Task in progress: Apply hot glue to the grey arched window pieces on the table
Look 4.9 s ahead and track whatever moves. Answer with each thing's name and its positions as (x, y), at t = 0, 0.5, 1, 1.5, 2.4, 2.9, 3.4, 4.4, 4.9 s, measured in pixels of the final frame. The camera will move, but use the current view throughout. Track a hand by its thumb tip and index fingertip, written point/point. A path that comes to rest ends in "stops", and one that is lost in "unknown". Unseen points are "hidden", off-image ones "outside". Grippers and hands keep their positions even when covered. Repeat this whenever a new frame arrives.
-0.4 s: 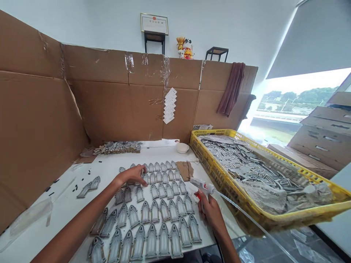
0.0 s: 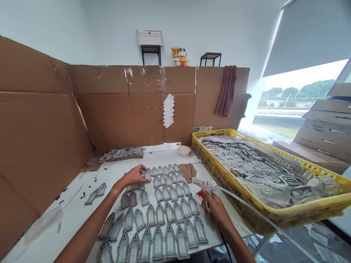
white hot glue gun: (205, 186) (191, 179) (187, 192) (180, 226) (177, 230) (173, 235) (174, 251) (203, 207) (221, 215)
grey arched window piece: (148, 175) (156, 200) (146, 206) (136, 218) (132, 217) (132, 218) (134, 218) (133, 195) (150, 183)
left hand: (150, 174)/(149, 170) (159, 208)/(156, 191) (147, 206)/(140, 192) (137, 219)/(131, 202) (133, 221)/(130, 202) (132, 220)/(130, 202) (134, 219)/(132, 202) (137, 195)/(130, 186) (154, 173)/(153, 173)
right hand: (201, 185)/(197, 194) (191, 183)/(183, 193) (187, 201)/(182, 217) (175, 243)/(182, 253) (175, 242)/(185, 254) (169, 244)/(182, 258) (174, 262)/outside (215, 215)/(198, 200) (219, 221)/(209, 209)

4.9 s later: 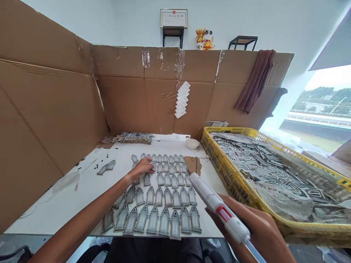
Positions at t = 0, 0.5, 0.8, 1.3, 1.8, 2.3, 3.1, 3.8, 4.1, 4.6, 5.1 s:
white hot glue gun: (218, 207) (224, 208) (219, 207) (215, 204) (186, 207) (161, 210) (163, 216) (161, 217) (164, 218) (158, 221) (158, 222)
grey arched window piece: (146, 167) (146, 167) (147, 166) (146, 164) (138, 176) (138, 195) (135, 196) (137, 192) (132, 190) (133, 193) (134, 193)
left hand: (158, 159)/(157, 159) (150, 164)/(148, 162) (149, 166)/(147, 162) (151, 161)/(148, 158) (140, 175)/(137, 173) (139, 195)/(141, 187) (137, 196)/(139, 190) (140, 195)/(138, 187) (134, 190)/(134, 185) stops
right hand: (214, 212)/(206, 200) (220, 214)/(210, 198) (218, 210)/(205, 197) (216, 209)/(205, 202) (187, 215)/(186, 220) (163, 216)/(168, 225) (168, 223)/(170, 229) (168, 225)/(162, 222) (163, 226)/(168, 232) (159, 230)/(169, 240) (160, 230)/(170, 240)

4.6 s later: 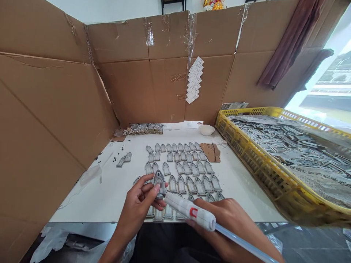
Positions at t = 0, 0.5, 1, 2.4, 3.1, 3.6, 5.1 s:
white hot glue gun: (190, 210) (190, 211) (189, 211) (274, 173) (269, 174) (215, 190) (194, 206)
grey arched window piece: (160, 184) (160, 184) (161, 184) (163, 157) stops
grey arched window piece: (157, 156) (157, 156) (157, 156) (157, 156) (155, 154) (161, 173) (163, 183)
left hand: (161, 184)/(158, 177) (162, 183)/(158, 177) (165, 184)/(159, 177) (159, 153)/(156, 150) (159, 150)/(155, 147) (162, 171)/(159, 167) (162, 189)/(160, 178)
right hand: (193, 219)/(206, 229) (194, 219)/(206, 228) (196, 220)/(203, 228) (286, 184)/(264, 173) (278, 183)/(259, 172) (220, 197)/(209, 194) (205, 216)/(196, 213)

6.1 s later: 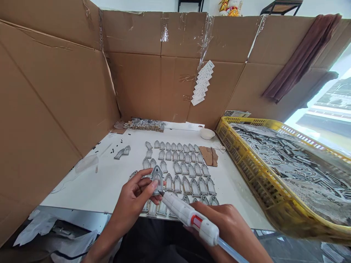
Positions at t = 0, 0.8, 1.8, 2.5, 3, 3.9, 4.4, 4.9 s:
white hot glue gun: (190, 218) (188, 217) (236, 174) (257, 177) (246, 181) (197, 215) (197, 212) (194, 211)
grey arched window piece: (157, 180) (158, 180) (152, 152) (155, 154) stops
grey arched window piece: (149, 153) (149, 153) (149, 153) (149, 153) (148, 148) (156, 185) (156, 187) (158, 184)
left hand: (158, 179)/(154, 172) (159, 180)/(155, 172) (154, 149)/(151, 148) (150, 151)/(147, 148) (152, 146)/(148, 144) (160, 187)/(159, 179) (158, 189)/(158, 180) (158, 189)/(159, 179)
right hand: (194, 228)/(192, 228) (196, 226)/(199, 231) (234, 183)/(228, 182) (253, 184)/(246, 189) (243, 187)/(234, 183) (188, 215)/(185, 209) (192, 212)/(197, 220) (193, 213)/(189, 213)

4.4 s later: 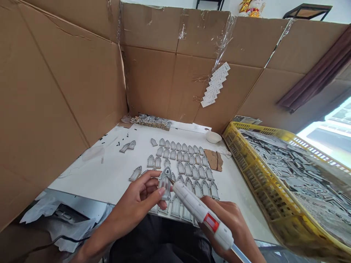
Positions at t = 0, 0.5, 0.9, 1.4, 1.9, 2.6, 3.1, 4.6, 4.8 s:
white hot glue gun: (202, 214) (199, 213) (203, 228) (195, 226) (194, 224) (198, 214) (284, 187) (346, 201) (303, 194)
grey arched window piece: (165, 183) (166, 181) (162, 178) (163, 179) (162, 179) (159, 172) (144, 148) (150, 149) (150, 149)
grey arched window piece: (154, 142) (154, 142) (154, 142) (154, 142) (154, 142) (154, 142) (154, 142) (155, 126) (162, 134)
left hand: (165, 186)/(165, 177) (164, 186)/(164, 176) (163, 181)/(161, 173) (163, 180)/(162, 176) (162, 180)/(161, 175) (159, 175)/(158, 169) (147, 145)/(144, 146) (161, 124)/(156, 127) (167, 138)/(158, 137)
right hand: (198, 213)/(201, 222) (198, 214)/(194, 214) (197, 232)/(194, 230) (191, 230)/(194, 236) (200, 238)/(207, 239) (223, 226)/(200, 198) (273, 187)/(267, 186) (321, 196)/(289, 184) (295, 195)/(260, 183)

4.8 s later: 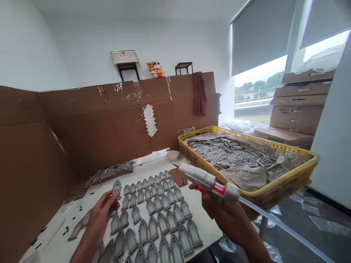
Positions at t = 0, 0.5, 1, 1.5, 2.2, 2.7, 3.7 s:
white hot glue gun: (209, 182) (170, 254) (161, 262) outside outside outside outside
grey arched window piece: (116, 190) (119, 242) (115, 251) (114, 252) (105, 248) (97, 257) (105, 251)
left hand: (119, 191)/(116, 193) (121, 244)/(122, 243) (119, 257)/(122, 252) (116, 260)/(114, 261) (111, 252)/(110, 256) (100, 252)/outside (108, 247)/(107, 262)
right hand: (200, 188)/(193, 189) outside/(152, 258) outside/(153, 262) outside outside outside outside

